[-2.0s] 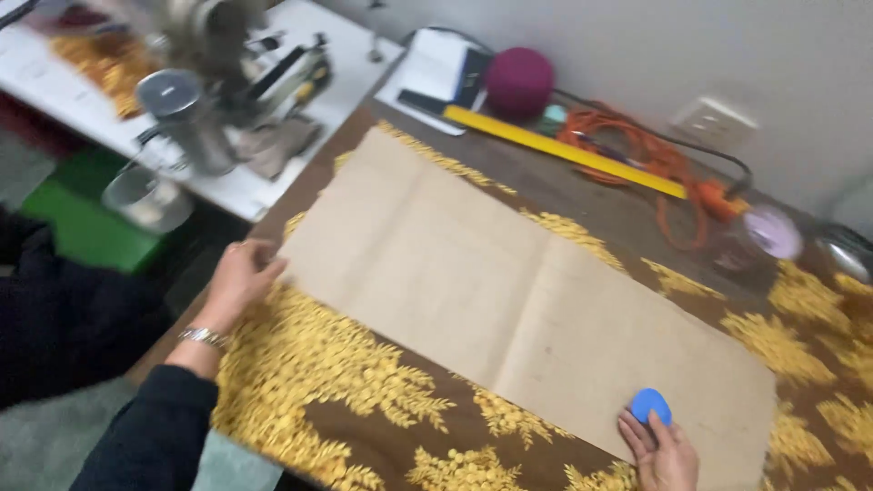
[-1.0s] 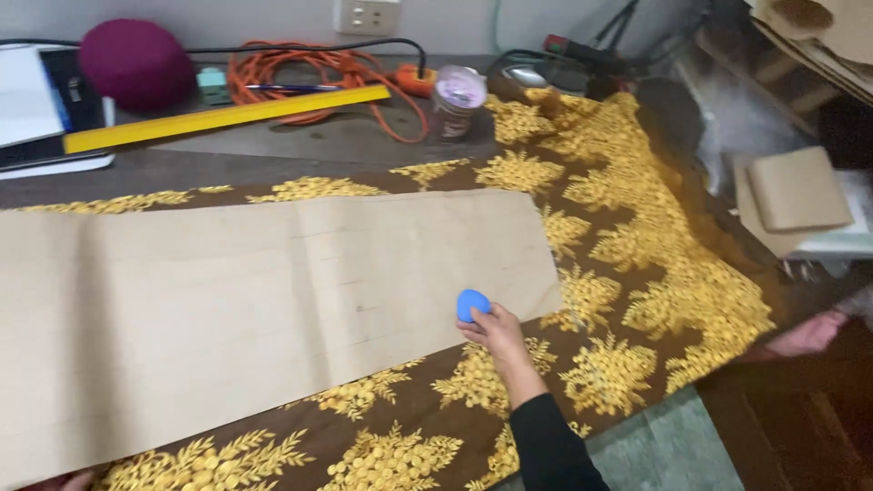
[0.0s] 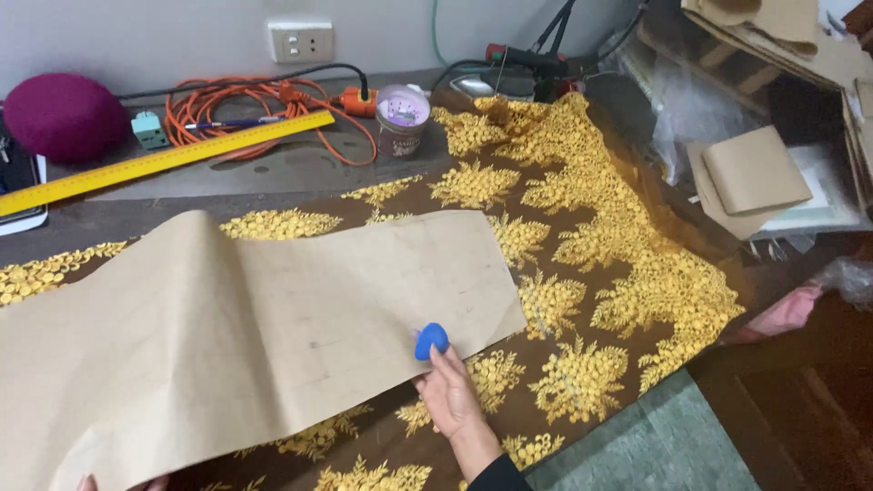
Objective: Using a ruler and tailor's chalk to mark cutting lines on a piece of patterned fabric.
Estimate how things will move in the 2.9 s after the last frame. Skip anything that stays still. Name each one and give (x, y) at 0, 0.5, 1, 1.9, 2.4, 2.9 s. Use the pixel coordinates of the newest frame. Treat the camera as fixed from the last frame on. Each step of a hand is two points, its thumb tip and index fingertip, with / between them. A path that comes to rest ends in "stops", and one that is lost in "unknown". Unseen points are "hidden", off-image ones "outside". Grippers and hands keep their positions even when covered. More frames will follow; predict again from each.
long brown paper pattern: (245, 341) (435, 247) (623, 197) (653, 271) (663, 272) (670, 275)
blue tailor's chalk: (431, 341) (658, 217) (686, 280) (694, 333) (766, 331) (742, 334)
right hand: (431, 350)/(427, 328) (662, 228)/(655, 203) (691, 285)/(685, 275) (694, 336)/(696, 332) (771, 337)/(766, 332) (749, 340)/(743, 338)

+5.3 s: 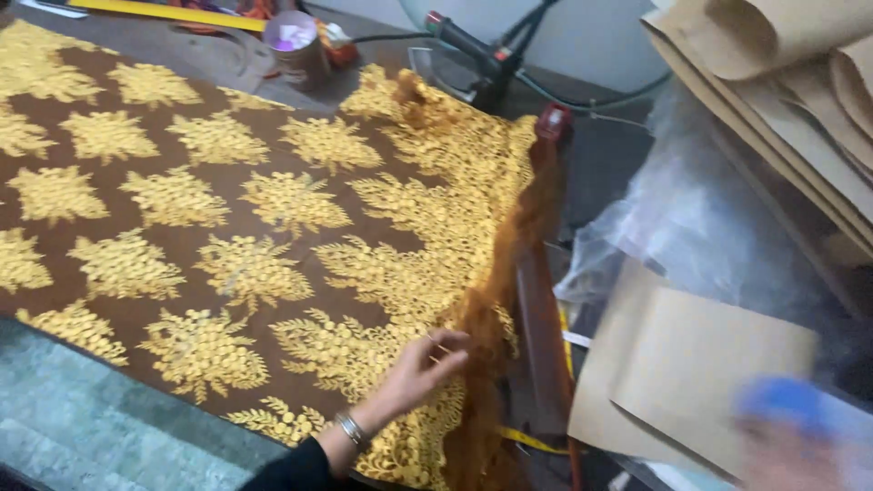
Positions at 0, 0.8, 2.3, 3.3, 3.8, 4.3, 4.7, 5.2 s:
yellow ruler: (170, 12) (170, 12) (175, 10) (215, 119) (257, 232) (343, 318) (311, 300) (304, 292)
brown fabric with gold embroidery: (225, 225) (225, 225) (225, 225) (225, 225) (225, 225) (225, 225) (225, 225) (309, 269)
left hand: (464, 356)/(469, 341) (216, 231)/(205, 226) (256, 36)/(260, 38) unknown

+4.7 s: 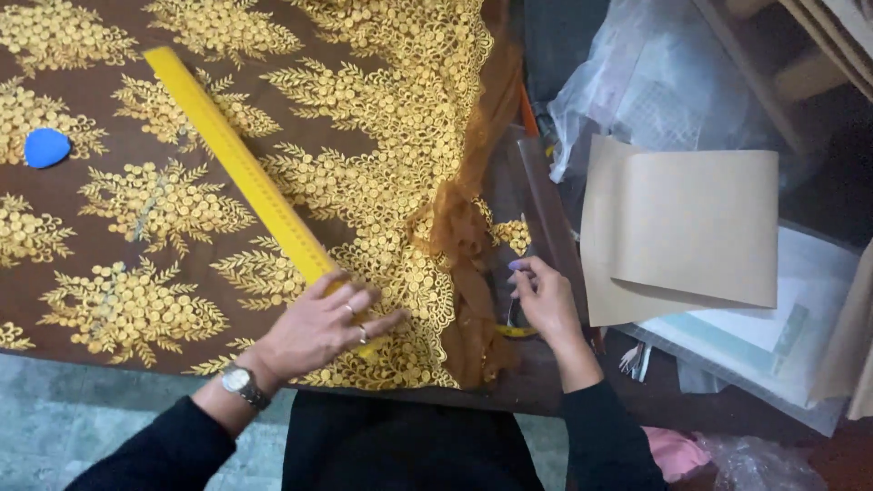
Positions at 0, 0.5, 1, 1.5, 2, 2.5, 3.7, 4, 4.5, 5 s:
yellow ruler: (262, 198) (246, 196) (231, 187) stops
brown fabric with gold embroidery: (218, 177) (248, 192) (261, 195) (247, 194) (239, 192) (232, 201) (235, 189) (225, 186) (217, 196) (218, 200)
brown and gold lace scrap: (477, 348) (477, 348) (477, 348) (457, 339) (464, 285) (450, 288) (468, 320) (468, 320) (495, 299) (531, 283)
dark-handled scissors: hidden hidden hidden (490, 225) (490, 225) (490, 225) (499, 216) (508, 216) (501, 220) (501, 220)
left hand: (365, 325)/(401, 317) (309, 329)/(380, 303) (455, 334)/(455, 327) (329, 288)/(334, 286) (316, 274)/(319, 276) (299, 272)/(300, 270) (313, 279)/(314, 273) (325, 285)/(324, 277) (314, 278)/(315, 269) (312, 277)/(320, 273)
right hand: (516, 276)/(510, 269) (481, 271)/(495, 243) (489, 263)/(497, 240) (474, 337)/(481, 332) (508, 258)/(505, 237) (464, 287)/(463, 261) (504, 259)/(516, 218) (521, 269)/(524, 243) (459, 322)/(446, 312) (621, 264)/(610, 247)

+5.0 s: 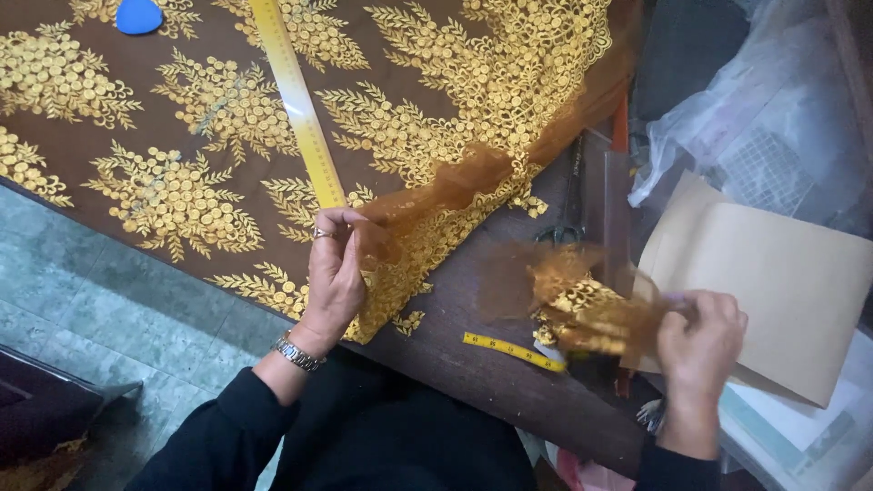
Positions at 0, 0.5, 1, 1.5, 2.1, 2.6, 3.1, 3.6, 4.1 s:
yellow ruler: (297, 102) (297, 102) (297, 102) (297, 102) (297, 102) (297, 102) (297, 102) (297, 102) (288, 130)
brown fabric with gold embroidery: (280, 123) (286, 123) (293, 123) (288, 136) (291, 133) (293, 134) (219, 53) stops
brown and gold lace scrap: (580, 303) (616, 306) (616, 306) (616, 306) (616, 306) (593, 306) (606, 295) stops
yellow measuring tape: (511, 351) (495, 333) (531, 377) stops
left hand: (359, 226)/(366, 226) (364, 238)/(369, 230) (407, 261)/(413, 252) (485, 381)/(501, 374) (409, 241)/(398, 196) (414, 248)/(401, 203) (471, 335)/(487, 285) (397, 260)/(401, 216) (253, 195)/(263, 190)
right hand: (669, 313)/(663, 292) (460, 313)/(459, 300) (504, 316)/(510, 276) (561, 367)/(546, 360) (483, 243)/(521, 179) (628, 253)/(635, 241) (717, 302)/(743, 272) (459, 244)/(480, 203) (329, 230)/(348, 215)

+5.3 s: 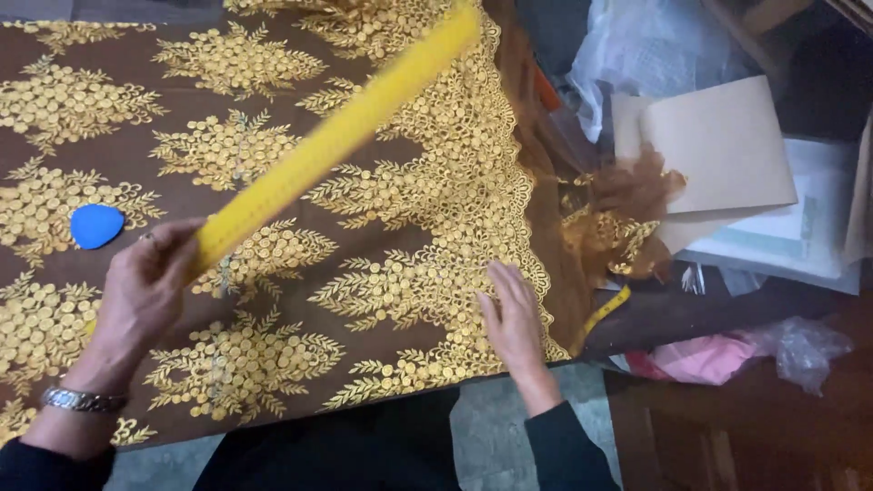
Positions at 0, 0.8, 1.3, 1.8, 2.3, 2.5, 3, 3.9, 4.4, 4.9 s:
yellow ruler: (289, 170) (334, 262) (339, 258) (346, 285) (360, 296) (367, 297) (378, 295) (369, 299) stops
left hand: (194, 254)/(207, 236) (291, 268)/(293, 263) (298, 260)/(296, 258) (302, 288)/(303, 286) (317, 304)/(311, 294) (293, 295)/(293, 281) (131, 318)/(130, 316) (230, 322)/(221, 323) (233, 321)/(224, 322) (237, 325)/(226, 323)
right hand: (477, 292)/(485, 262) (526, 292)/(532, 275) (497, 288)/(499, 270) (521, 300)/(528, 285) (521, 294)/(524, 278) (516, 294)/(518, 278) stops

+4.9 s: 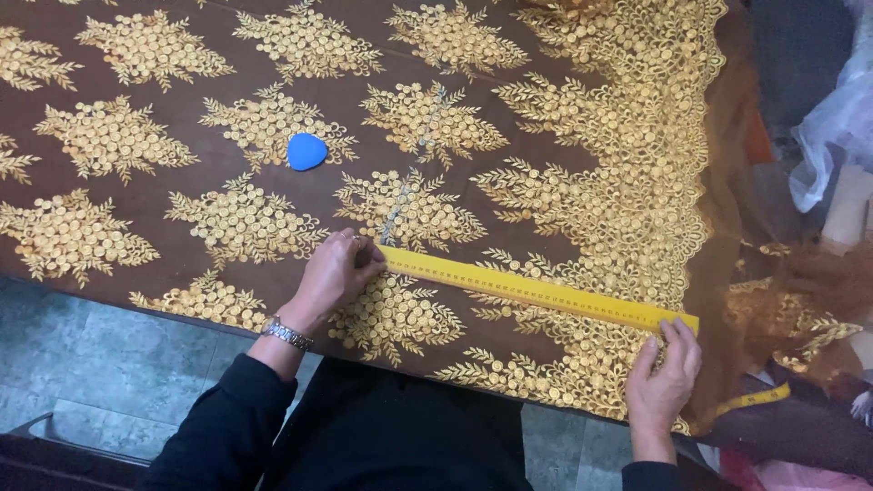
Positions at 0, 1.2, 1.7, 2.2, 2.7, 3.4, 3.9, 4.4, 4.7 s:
left hand: (383, 269)/(375, 264) (385, 270)/(373, 263) (392, 265)/(386, 262) (417, 265)/(413, 262) stops
right hand: (654, 340)/(664, 322) (654, 339)/(665, 321) (654, 338)/(668, 318) (636, 324)/(659, 304) (636, 323)/(658, 303) (642, 324)/(662, 302) stops

